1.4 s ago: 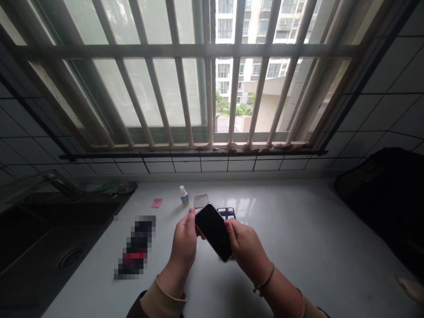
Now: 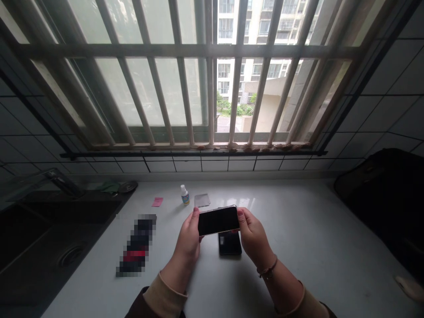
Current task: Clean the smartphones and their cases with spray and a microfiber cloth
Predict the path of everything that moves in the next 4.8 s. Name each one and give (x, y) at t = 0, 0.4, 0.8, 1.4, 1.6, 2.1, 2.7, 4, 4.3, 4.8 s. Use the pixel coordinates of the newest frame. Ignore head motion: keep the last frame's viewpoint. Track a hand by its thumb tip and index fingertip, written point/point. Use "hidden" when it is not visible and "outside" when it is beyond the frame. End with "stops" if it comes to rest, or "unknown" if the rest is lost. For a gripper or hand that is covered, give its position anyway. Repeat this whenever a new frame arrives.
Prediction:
black smartphone with silver edge: (218, 220) (217, 228) (218, 229) (208, 219) (213, 221) (216, 222) (212, 220) (218, 239) (220, 239) (248, 195)
clear phone case: (218, 221) (218, 227) (218, 228) (208, 220) (214, 221) (216, 222) (212, 220) (214, 229) (212, 224) (204, 218)
left hand: (200, 209)/(206, 212) (199, 215)/(198, 230) (197, 215)/(198, 230) unknown
right hand: (239, 211)/(232, 217) (239, 215)/(228, 222) (241, 213)/(231, 226) (236, 219)/(222, 225) (238, 219)/(224, 223) (242, 219)/(228, 226) (233, 220)/(228, 219) (231, 224)/(228, 227) (231, 235)/(228, 235) (259, 200)/(261, 198)

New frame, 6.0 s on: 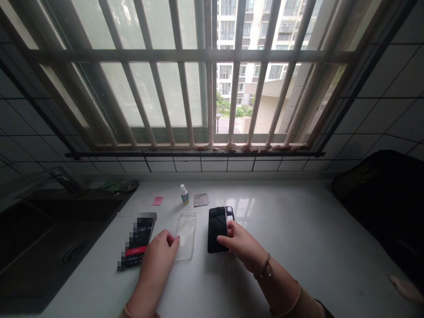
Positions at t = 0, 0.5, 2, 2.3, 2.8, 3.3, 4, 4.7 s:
black smartphone with silver edge: (218, 230) (208, 226) (210, 235) (208, 242) stops
black smartphone: (230, 221) (230, 221) (226, 213) (211, 216) (218, 226) (218, 228) (223, 233) (207, 221)
dark phone case with camera cutout: (230, 221) (230, 221) (226, 213) (211, 216) (218, 226) (218, 228) (223, 233) (207, 221)
left hand: (177, 236)/(172, 245) (216, 227)/(200, 213) (215, 213)/(213, 216) (206, 207)/(213, 209) (211, 217)/(211, 228) (212, 218)/(209, 231) (216, 218)/(216, 233) (197, 209)/(205, 210)
right hand: (217, 239)/(221, 232) (208, 241)/(215, 230) (223, 229)/(234, 207) (220, 228)/(224, 212) (238, 210)/(227, 216) (238, 211)/(228, 218) (242, 209)/(240, 209) (219, 225)/(216, 226)

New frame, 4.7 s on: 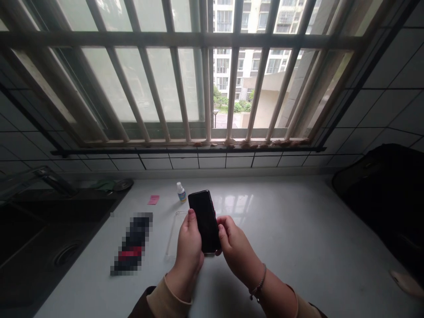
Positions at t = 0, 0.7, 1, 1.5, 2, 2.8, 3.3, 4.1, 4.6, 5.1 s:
black smartphone: (205, 221) (192, 219) (194, 220) (201, 217) (204, 216) (227, 219) (241, 223) (256, 227) (253, 232) (247, 238)
dark phone case with camera cutout: (205, 221) (197, 218) (199, 219) (206, 216) (207, 216) (198, 214) (232, 232) (233, 230) (233, 231) (231, 234)
left hand: (194, 209)/(203, 209) (187, 211)/(199, 210) (189, 211)/(201, 212) (194, 210)/(200, 205) (200, 210)/(200, 203) (197, 211)/(197, 206) (231, 229)/(229, 218) (240, 258)/(239, 250) (244, 261)/(240, 251) (184, 190)/(170, 186)
right hand: (218, 225)/(214, 226) (218, 234)/(205, 232) (218, 234)/(205, 234) (224, 230)/(208, 218) (218, 237)/(208, 219) (244, 212)/(245, 199) unknown

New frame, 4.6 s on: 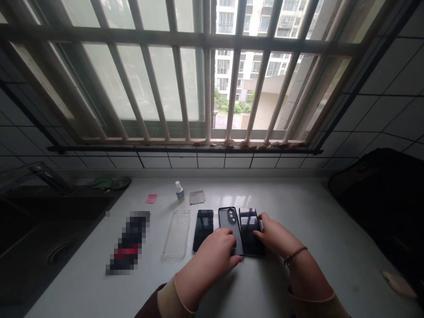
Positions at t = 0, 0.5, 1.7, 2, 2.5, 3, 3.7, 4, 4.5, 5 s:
small spray bottle: (180, 193) (179, 193) (214, 230) (202, 217) (209, 214) (208, 211) (245, 193) (236, 193) (241, 192) (243, 212)
small clear bottle cap: (178, 185) (177, 185) (237, 213) (247, 200) (238, 191) stops
left hand: (241, 261)/(237, 251) (182, 189)/(169, 185) (224, 231)/(216, 238) (203, 208)/(212, 210) (214, 217)/(216, 210) (213, 218)/(211, 207) (214, 222)/(213, 221) (210, 220)/(210, 223) (208, 218)/(208, 222) unknown
right hand: (256, 232)/(257, 220) (257, 211)/(258, 209) (239, 214)/(239, 219) (248, 201)/(249, 201) (235, 195)/(238, 190) (220, 211)/(218, 202) (235, 192)/(235, 192) (230, 195)/(232, 190) (238, 195)/(241, 191) (237, 210)/(240, 214)

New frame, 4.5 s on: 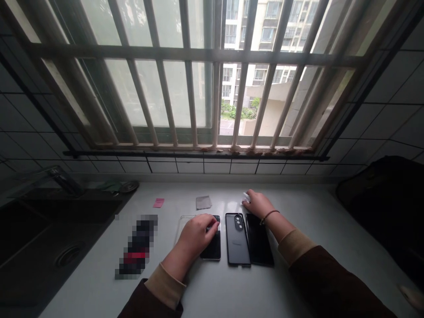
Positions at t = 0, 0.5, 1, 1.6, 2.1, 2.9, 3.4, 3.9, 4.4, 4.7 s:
small spray bottle: (248, 198) (252, 218) (244, 189) (246, 195) (239, 223) (245, 232) (248, 232) (248, 229) (243, 221) (240, 226)
gray microfiber cloth: (203, 202) (204, 202) (205, 202) (205, 199) (224, 231) (230, 240) (227, 237) (221, 224) stops
right hand: (245, 201)/(248, 197) (246, 216)/(249, 220) (243, 190)/(245, 189) (245, 198)/(246, 194) (229, 226)/(226, 220) (235, 235)/(237, 237) (235, 233)/(235, 235) (247, 214)/(241, 213) (238, 225)/(235, 208) (237, 231)/(231, 214)

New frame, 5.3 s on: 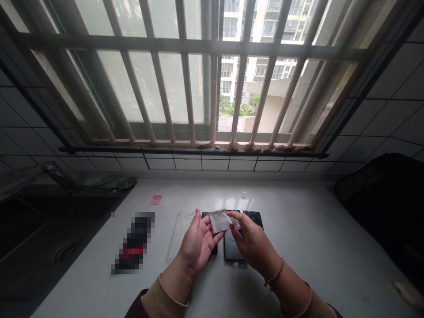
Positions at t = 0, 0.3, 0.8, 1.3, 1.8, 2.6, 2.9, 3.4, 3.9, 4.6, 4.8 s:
clear phone case: (181, 233) (181, 233) (181, 233) (181, 233) (181, 233) (183, 236) (183, 224) (209, 222) (214, 230) (225, 239) (219, 234)
small spray bottle: (237, 223) (237, 223) (271, 200) (295, 204) (293, 207) stops
gray microfiber cloth: (220, 221) (221, 222) (218, 226) (221, 229) (225, 230) (231, 222) (232, 222) (222, 235) (232, 225) (220, 222) (216, 230)
left hand: (202, 209)/(222, 210) (203, 209)/(223, 211) (221, 222)/(223, 220) (222, 222)/(226, 223) (220, 222)/(225, 224) (175, 224)/(171, 229) (175, 214)/(175, 219) (201, 209)/(202, 207) (204, 209)/(216, 209) (215, 219)/(230, 218) (209, 216)/(221, 213)
right hand: (233, 227)/(227, 215) (233, 227)/(228, 216) (265, 202)/(266, 195) (286, 203)/(296, 196) (255, 212)/(250, 204) (236, 219)/(230, 222) (237, 218)/(231, 222) (231, 230)/(221, 233) (238, 218)/(230, 221) (226, 236)/(214, 226) (223, 245)/(209, 238)

